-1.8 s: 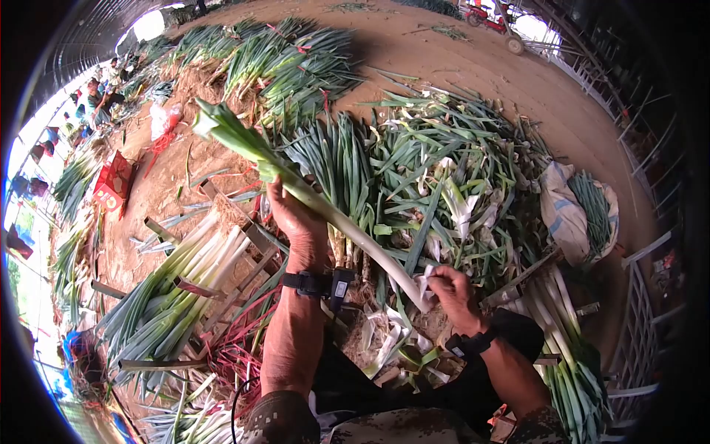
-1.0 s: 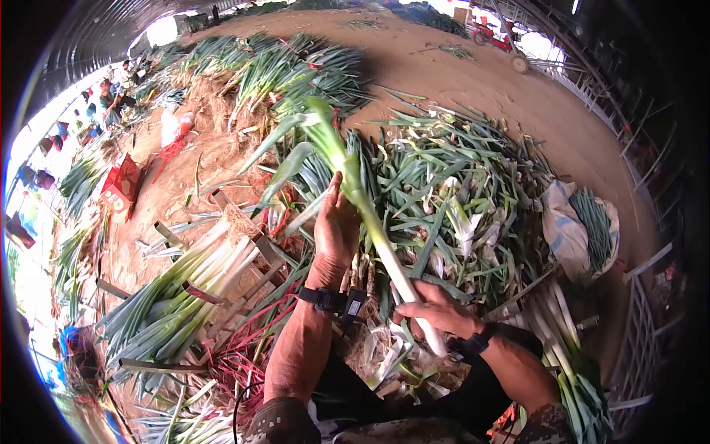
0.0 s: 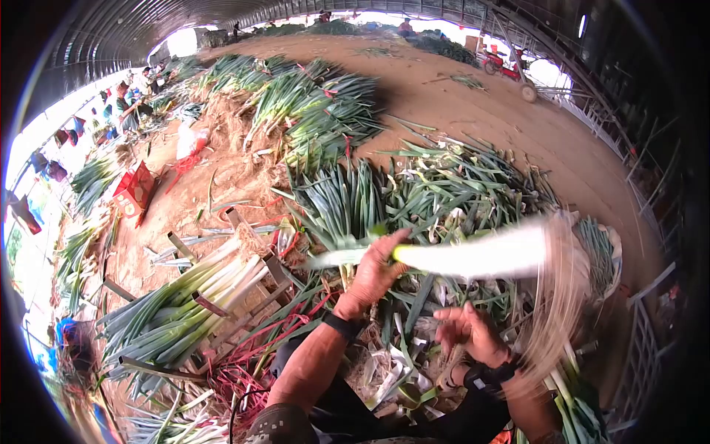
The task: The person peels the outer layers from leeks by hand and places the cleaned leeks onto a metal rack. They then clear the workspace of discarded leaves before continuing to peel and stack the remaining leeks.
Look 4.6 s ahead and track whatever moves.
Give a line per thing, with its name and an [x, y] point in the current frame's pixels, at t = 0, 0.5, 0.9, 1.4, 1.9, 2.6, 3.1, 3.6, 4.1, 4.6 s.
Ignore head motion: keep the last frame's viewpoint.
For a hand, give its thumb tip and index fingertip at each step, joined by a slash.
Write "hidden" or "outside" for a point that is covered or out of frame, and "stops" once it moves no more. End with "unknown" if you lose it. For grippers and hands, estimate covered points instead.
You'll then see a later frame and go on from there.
thick leek with long white stalk: [427, 258] [348, 227] [364, 232] [392, 241] [498, 178] [532, 182] [569, 211] hidden [614, 369] [578, 387]
left hand: [412, 263]/[410, 233] [342, 213]/[354, 205] [360, 220]/[377, 212] [382, 225]/[422, 231] [400, 240]/[415, 247] [430, 284]/[421, 282] [407, 282]/[401, 281] [439, 301]/[435, 287] [418, 313]/[411, 307] [407, 284]/[401, 285]
right hand: [469, 309]/[437, 319] [406, 327]/[418, 321] [418, 313]/[415, 289] [385, 318]/[388, 298] [462, 231]/[456, 209] [496, 203]/[498, 193] [561, 202]/[556, 203] unknown

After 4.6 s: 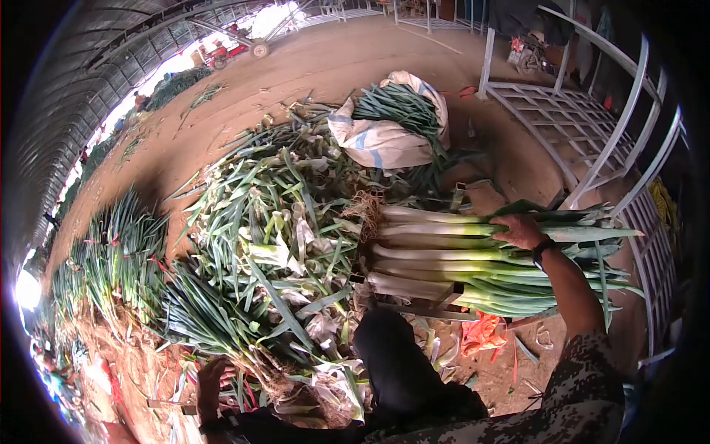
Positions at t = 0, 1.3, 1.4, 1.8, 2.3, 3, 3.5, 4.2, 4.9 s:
thick leek with long white stalk: [494, 230] [486, 225] [482, 225] [462, 229] stops
leek with fanned green leaves: hidden hidden hidden hidden hidden hidden [235, 355] [196, 331] [180, 336]
left hand: [221, 362]/[227, 360] [243, 382]/[247, 378] [243, 386]/[247, 382] [233, 408]/[235, 402] [236, 397]/[241, 393] [194, 371]/[201, 363] [261, 376]/[262, 381] [227, 358]/[236, 351] [248, 425]/[242, 399]
right hand: [495, 240]/[493, 221] [439, 226]/[439, 210] [406, 224]/[407, 204] [356, 219]/[358, 188] [382, 266]/[383, 266] [211, 315]/[204, 306] [217, 324]/[215, 324] [210, 331]/[211, 333] [197, 316]/[201, 327]

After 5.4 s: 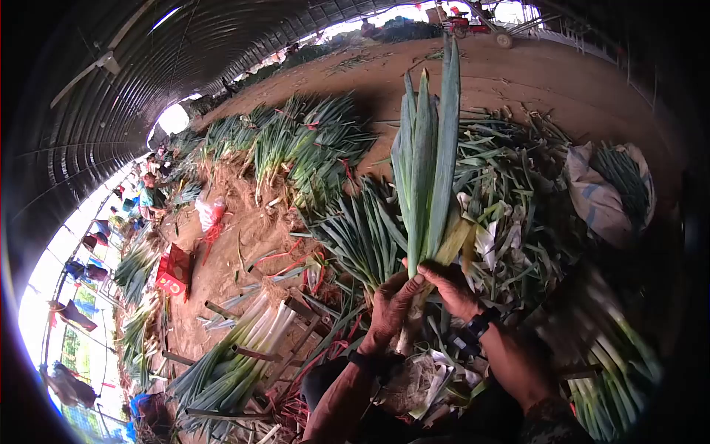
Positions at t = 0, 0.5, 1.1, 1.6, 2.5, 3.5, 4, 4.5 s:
leek with fanned green leaves: [419, 264] [428, 263] [428, 257] [392, 272] [316, 273] [341, 274] [340, 273] [330, 272]
left hand: [420, 278]/[421, 274] [420, 273]/[418, 263] [424, 351]/[423, 353] [385, 261]/[389, 261] [293, 265]/[308, 264] [328, 268]/[340, 258] [324, 263]/[331, 254] [316, 265]/[326, 262]
right hand: [424, 264]/[414, 266] [426, 263]/[423, 263] [433, 260]/[420, 258] [408, 279]/[408, 281] [427, 333]/[430, 334] [372, 310]/[376, 295] [384, 359]/[387, 353] [360, 300]/[356, 284]

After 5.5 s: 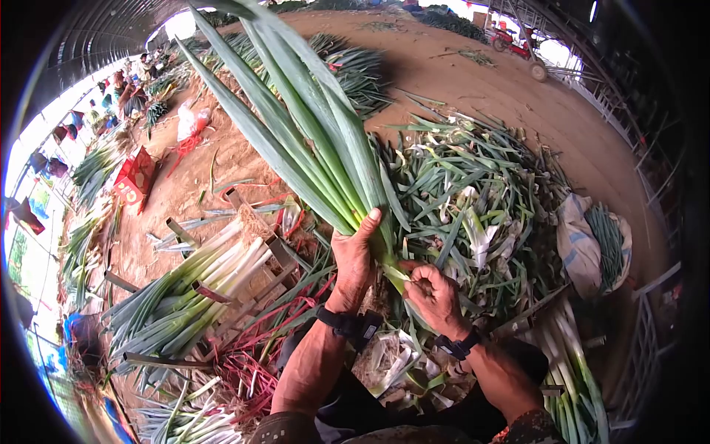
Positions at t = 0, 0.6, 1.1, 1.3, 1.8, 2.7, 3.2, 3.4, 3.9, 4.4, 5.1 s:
leek with fanned green leaves: [375, 239] [342, 235] [337, 202] [330, 210] [331, 210] [287, 210] [301, 199] [314, 197] [280, 204] [298, 212] [295, 214]
pale strip of leek skin: [397, 277] [412, 332] [405, 335] [398, 335] [425, 345] [463, 376] [437, 291] hidden hidden hidden hidden
left hand: [377, 213]/[366, 202] [332, 202]/[332, 199] [354, 206]/[355, 209] [346, 207]/[345, 210] [340, 200]/[344, 212] [287, 197]/[298, 201] [291, 193]/[325, 195] [303, 192]/[339, 194] [277, 191]/[302, 194] [301, 194]/[313, 203] [298, 195]/[309, 204]
right hand: [406, 287]/[412, 281] [405, 340]/[410, 315] [393, 314]/[396, 297] [395, 321]/[406, 297] [412, 311]/[409, 306] [456, 386]/[465, 383] [450, 297]/[455, 273] [403, 318]/[392, 289] [455, 354]/[458, 349] [424, 307]/[429, 296] [437, 381]/[433, 362]

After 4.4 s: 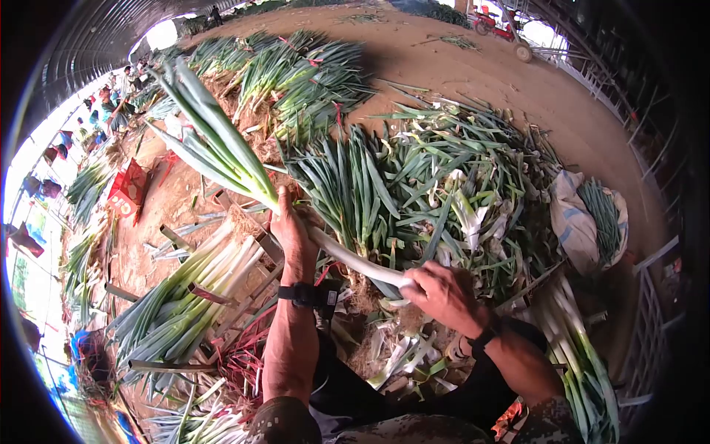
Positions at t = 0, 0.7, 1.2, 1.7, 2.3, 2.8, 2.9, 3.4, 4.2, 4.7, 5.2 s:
leek with fanned green leaves: [277, 205] [278, 208] [275, 213] [270, 203] [278, 203] [289, 203] [290, 203] [294, 203] [288, 201] [283, 204] [289, 204]
left hand: [281, 188]/[294, 196] [278, 189]/[290, 198] [274, 193]/[286, 198] [272, 185]/[282, 182] [290, 186]/[295, 193] [298, 187]/[309, 182] [301, 187]/[311, 182] [303, 189]/[314, 182] [291, 192]/[311, 181] [291, 191]/[306, 185] [296, 189]/[309, 192]
right hand: [409, 290]/[413, 278] [430, 365]/[425, 346] [406, 304]/[403, 321] [433, 333]/[434, 314] [400, 285]/[406, 285] [397, 287]/[400, 283] [396, 285]/[399, 281] [394, 281]/[392, 273] [441, 272]/[435, 268] [414, 306]/[419, 296] [413, 304]/[417, 295]

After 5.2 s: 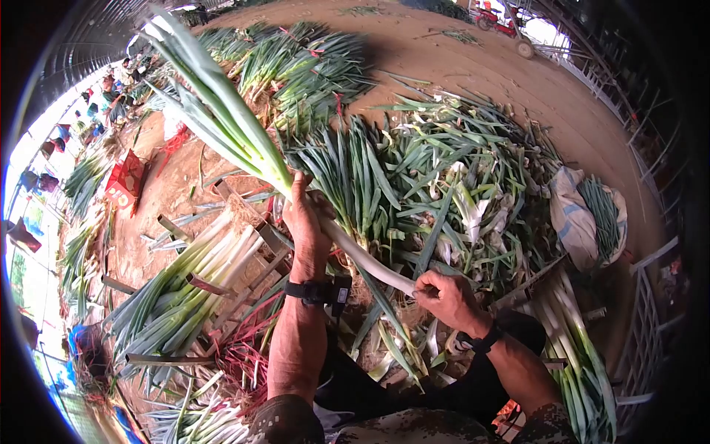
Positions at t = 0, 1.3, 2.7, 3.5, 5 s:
leek with fanned green leaves: [292, 191] [351, 136] [457, 221] [463, 247] [595, 358]
left hand: [299, 176]/[312, 179] [427, 240]/[423, 228] [431, 248]/[417, 236] [431, 260]/[426, 246] [396, 238]/[393, 238]
right hand: [417, 295]/[421, 285] [403, 304]/[413, 284] [444, 273]/[446, 251] [471, 258]/[463, 235] [578, 365]/[585, 350]

